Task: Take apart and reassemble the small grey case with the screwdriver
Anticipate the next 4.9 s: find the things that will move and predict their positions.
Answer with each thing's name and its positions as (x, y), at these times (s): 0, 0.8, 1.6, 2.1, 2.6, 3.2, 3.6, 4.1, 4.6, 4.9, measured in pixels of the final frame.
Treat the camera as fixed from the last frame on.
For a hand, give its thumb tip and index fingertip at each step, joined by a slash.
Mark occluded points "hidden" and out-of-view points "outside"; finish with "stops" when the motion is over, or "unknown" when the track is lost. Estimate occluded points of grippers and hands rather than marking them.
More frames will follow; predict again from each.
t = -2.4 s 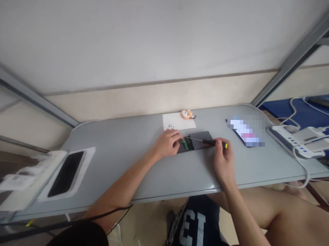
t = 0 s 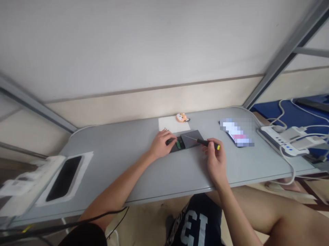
black and yellow screwdriver: (205, 143) (197, 147) (199, 146) (202, 145) (198, 151) (205, 150) (205, 150) (185, 126) (188, 130) (189, 130)
left hand: (176, 139)/(177, 141) (171, 125)/(175, 124) (176, 119)/(177, 120) (175, 121)/(176, 122) (178, 144)/(180, 135) (173, 148)/(177, 143) (175, 149)/(179, 139) (175, 149)/(178, 144) stops
right hand: (211, 144)/(207, 142) (198, 149)/(195, 146) (202, 147)/(200, 145) (207, 145)/(203, 144) (196, 151)/(196, 148) (205, 151)/(205, 150) (209, 147)/(207, 149) (182, 121)/(185, 126) (188, 122)/(191, 129) (189, 122)/(192, 128)

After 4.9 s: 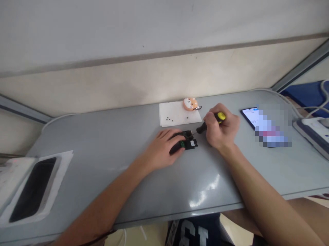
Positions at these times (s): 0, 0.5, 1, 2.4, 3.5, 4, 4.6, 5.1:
black and yellow screwdriver: (207, 125) (199, 115) (204, 117) (208, 119) (205, 117) (207, 115) stops
right hand: (208, 113)/(211, 123) (205, 105)/(203, 101) (217, 97)/(214, 109) (219, 95)/(216, 108) (214, 93)/(210, 106) (222, 91)/(210, 104) (220, 93)/(213, 106) (225, 89)/(212, 104)

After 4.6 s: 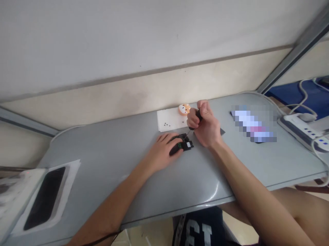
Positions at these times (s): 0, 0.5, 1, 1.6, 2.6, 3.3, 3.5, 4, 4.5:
black and yellow screwdriver: (197, 119) (197, 119) (197, 118) (196, 117) (197, 118) (195, 119) (198, 121) (194, 122) (190, 120)
right hand: (203, 100)/(200, 111) (208, 96)/(199, 109) (211, 95)/(201, 108) (211, 94)/(198, 109) (209, 95)/(198, 110) (211, 95)/(195, 111) (204, 103)/(203, 115) (203, 104)/(200, 112) (194, 94)/(193, 109)

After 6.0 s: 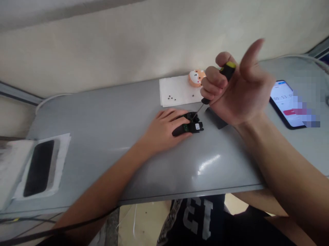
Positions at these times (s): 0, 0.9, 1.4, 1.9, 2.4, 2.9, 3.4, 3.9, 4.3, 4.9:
black and yellow screwdriver: (215, 87) (212, 85) (210, 86) (211, 85) (214, 83) (212, 81) stops
left hand: (192, 133)/(190, 125) (191, 132)/(190, 124) (189, 133)/(189, 125) (189, 132)/(189, 123) (188, 131)/(188, 123) (189, 131)/(189, 124) (188, 132)/(189, 125) (188, 132)/(187, 116) (188, 132)/(187, 115) (188, 132)/(187, 118)
right hand: (245, 25)/(228, 68) (240, 36)/(222, 64) (242, 37)/(220, 62) (239, 42)/(219, 64) (239, 44)/(222, 66) (228, 50)/(216, 70) (234, 44)/(215, 71) (236, 42)/(207, 74) (246, 36)/(207, 74) (234, 42)/(206, 74)

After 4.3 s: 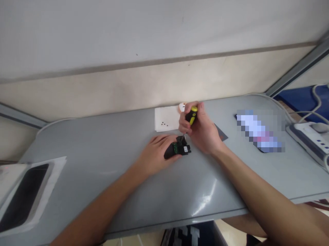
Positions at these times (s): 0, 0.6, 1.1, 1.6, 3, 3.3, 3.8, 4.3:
left hand: (180, 155)/(178, 139) (180, 155)/(179, 142) (180, 155)/(179, 143) (180, 155)/(178, 143) (180, 155)/(178, 146) (180, 155)/(178, 146) (179, 154)/(178, 146) (175, 148)/(176, 147)
right hand: (206, 98)/(188, 114) (199, 101)/(187, 114) (198, 101)/(186, 115) (201, 101)/(187, 115) (199, 105)/(184, 118) (199, 104)/(185, 118) (196, 104)/(184, 119) (209, 95)/(194, 110)

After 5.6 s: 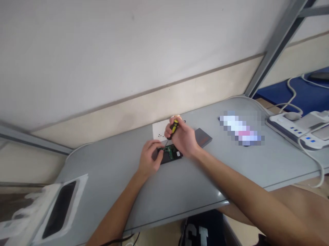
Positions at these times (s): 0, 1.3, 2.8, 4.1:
black and yellow screwdriver: (172, 131) (201, 113) (191, 132) (193, 138)
green circuit board: (172, 153) (173, 152) (182, 171) (182, 171)
grey case lid: (200, 138) (200, 138) (189, 144) (186, 143)
left hand: (161, 150)/(164, 148) (177, 158)/(176, 143) (158, 149)/(162, 152) (151, 145)/(153, 146)
right hand: (177, 117)/(174, 124) (190, 113)/(190, 118) (185, 134)/(183, 134) (186, 139)/(186, 139)

